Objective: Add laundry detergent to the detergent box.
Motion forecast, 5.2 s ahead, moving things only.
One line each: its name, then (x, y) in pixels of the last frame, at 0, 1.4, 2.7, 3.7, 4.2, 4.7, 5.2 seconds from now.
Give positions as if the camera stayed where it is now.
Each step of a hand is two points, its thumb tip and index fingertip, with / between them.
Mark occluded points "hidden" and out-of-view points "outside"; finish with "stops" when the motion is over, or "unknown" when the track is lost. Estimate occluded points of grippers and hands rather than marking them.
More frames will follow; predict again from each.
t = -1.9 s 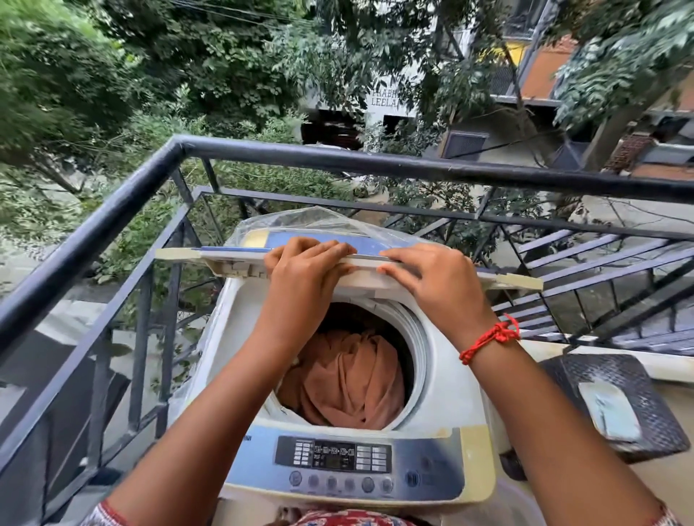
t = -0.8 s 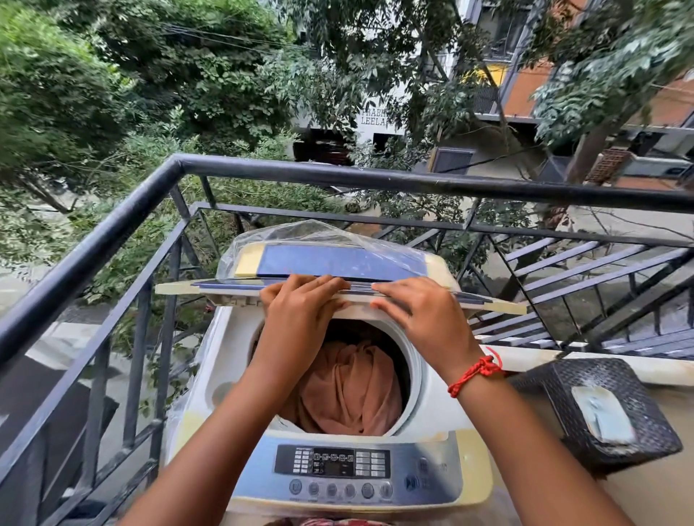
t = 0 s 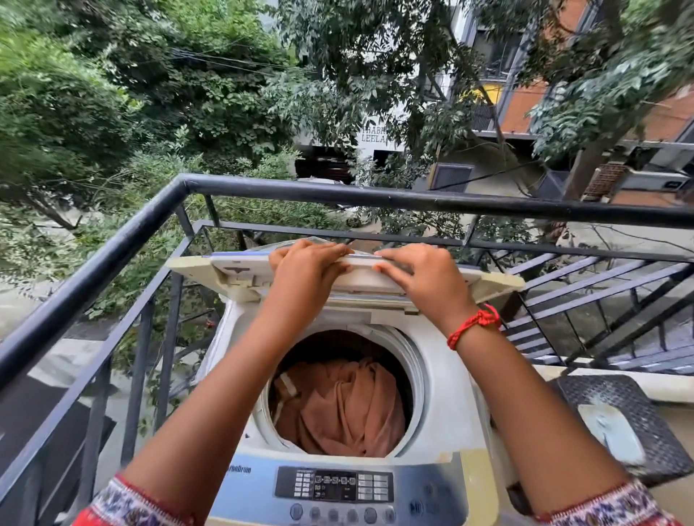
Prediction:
washing machine lid with window: (349, 280) (347, 254) (347, 273) stops
gray detergent drawer: (347, 317) (347, 317) (347, 317) (347, 317) (343, 321) (343, 332) (343, 329)
left hand: (349, 262)/(347, 248) (355, 167)/(352, 162) (301, 308)/(319, 318) (327, 326)/(335, 323) (317, 323)/(333, 326) (312, 322)/(332, 338) (320, 337)/(341, 356)
right hand: (377, 263)/(381, 254) (374, 251)/(370, 245) (371, 329)/(364, 328) (365, 327)/(362, 322) (364, 326)/(359, 320) (364, 343)/(356, 339) (369, 350)/(362, 348)

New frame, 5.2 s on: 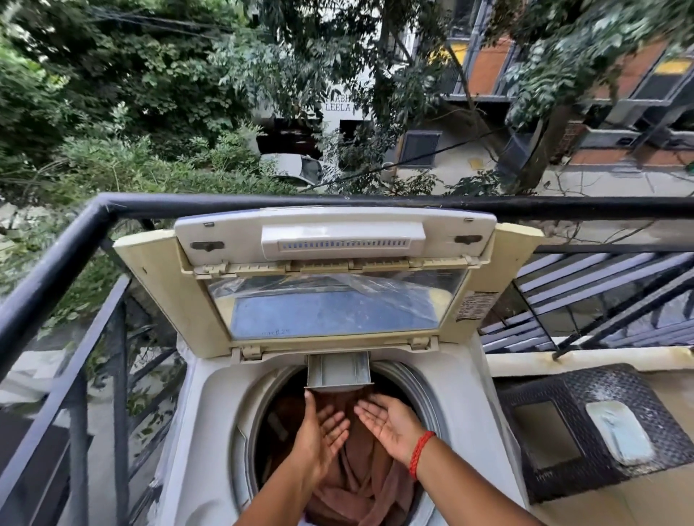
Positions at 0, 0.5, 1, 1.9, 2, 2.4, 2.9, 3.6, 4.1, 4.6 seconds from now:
square dish of detergent powder: (620, 432) (620, 432) (620, 432) (620, 432) (620, 432) (613, 429) (646, 432) (438, 438) (320, 460) (310, 444)
small metal spoon: (616, 434) (616, 434) (616, 434) (616, 434) (616, 434) (608, 432) (637, 435) (430, 439) (387, 422) (329, 447)
left hand: (313, 393)/(339, 407) (468, 427)/(466, 449) (658, 513)/(639, 523) (608, 431)/(596, 434) (605, 426)/(589, 429) (599, 430)/(593, 442) (616, 438)/(627, 457) (406, 475)/(415, 491) (287, 496)/(296, 523) (278, 464)/(288, 495)
right hand: (373, 400)/(365, 400) (495, 445)/(489, 443) outside (619, 462)/(610, 446) (616, 461)/(610, 446) (615, 474)/(613, 466) (652, 483)/(645, 476) (432, 500)/(443, 480) (399, 466)/(394, 465) (345, 491)/(334, 482)

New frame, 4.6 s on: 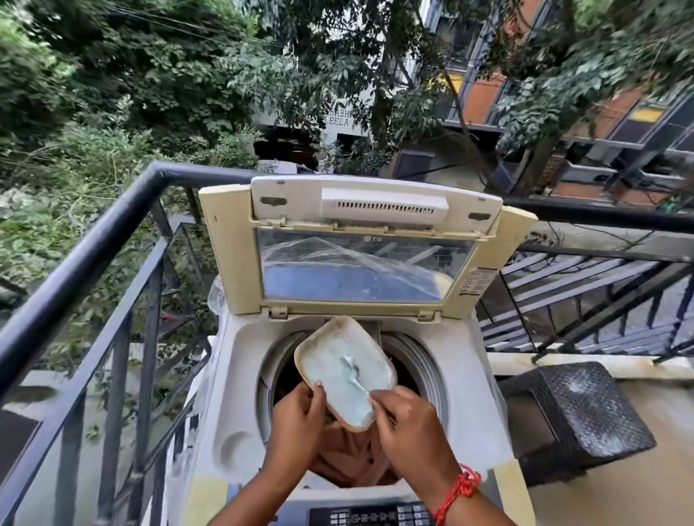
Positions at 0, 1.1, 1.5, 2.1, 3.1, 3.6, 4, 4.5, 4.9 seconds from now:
square dish of detergent powder: (345, 371) (304, 395) (313, 396) (328, 387) (599, 415) (643, 449) (599, 432) (595, 423) (600, 414)
small metal spoon: (357, 380) (369, 336) (359, 333) (364, 344) (598, 425) (642, 462) (602, 440) (596, 427) (594, 426)
left hand: (322, 381)/(328, 406) (273, 402)/(283, 416) (282, 408)/(294, 415) (299, 395)/(309, 414) (566, 409)/(567, 431) (617, 434)/(616, 444) (577, 422)/(573, 427) (570, 415)/(567, 415) (570, 414)/(574, 389)
right hand: (375, 406)/(366, 398) (378, 340)/(375, 344) (381, 351)/(375, 358) (380, 352)/(376, 351) (636, 463)/(671, 472) (655, 483)/(659, 490) (605, 456)/(617, 460) (600, 443)/(606, 448) (632, 456)/(619, 455)

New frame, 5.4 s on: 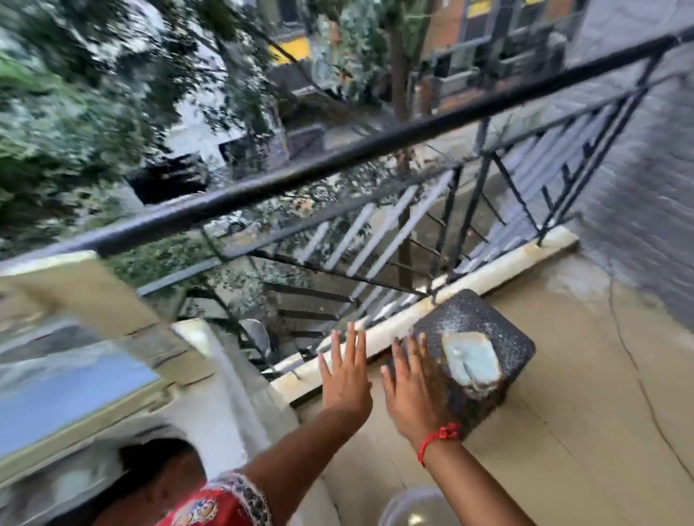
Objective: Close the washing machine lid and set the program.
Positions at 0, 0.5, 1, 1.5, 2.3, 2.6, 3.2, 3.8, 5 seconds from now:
washing machine lid with window: (65, 374) (65, 374) (65, 374) (65, 374) (65, 374) (31, 379) (7, 481) outside outside
gray detergent drawer: (71, 477) (71, 477) (71, 477) (52, 476) outside outside hidden hidden hidden
left hand: (359, 373)/(357, 323) outside outside outside/(49, 493) outside outside outside outside outside
right hand: (386, 364)/(396, 342) outside outside/(74, 511) (80, 521)/(85, 469) outside outside outside outside outside

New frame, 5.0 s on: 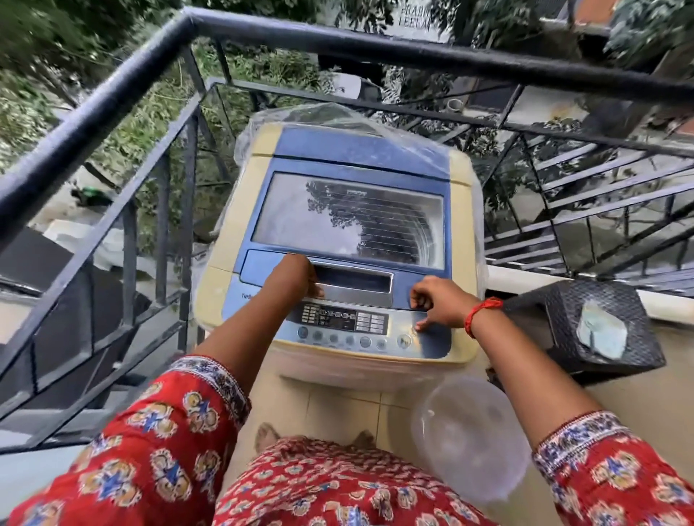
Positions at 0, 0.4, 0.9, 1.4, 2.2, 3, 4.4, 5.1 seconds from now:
left hand: (313, 288)/(312, 287) (310, 284)/(309, 290) (321, 296)/(305, 292) (323, 295)/(305, 290) (281, 291)/(308, 285) (276, 291)/(309, 282) (317, 246)/(342, 276) (321, 253)/(341, 276)
right hand: (416, 331)/(415, 308) (415, 334)/(414, 312) (412, 334)/(418, 315) (401, 347)/(417, 316) (399, 346)/(418, 316) (400, 347)/(418, 316) (367, 278)/(347, 287) (371, 269)/(348, 285)

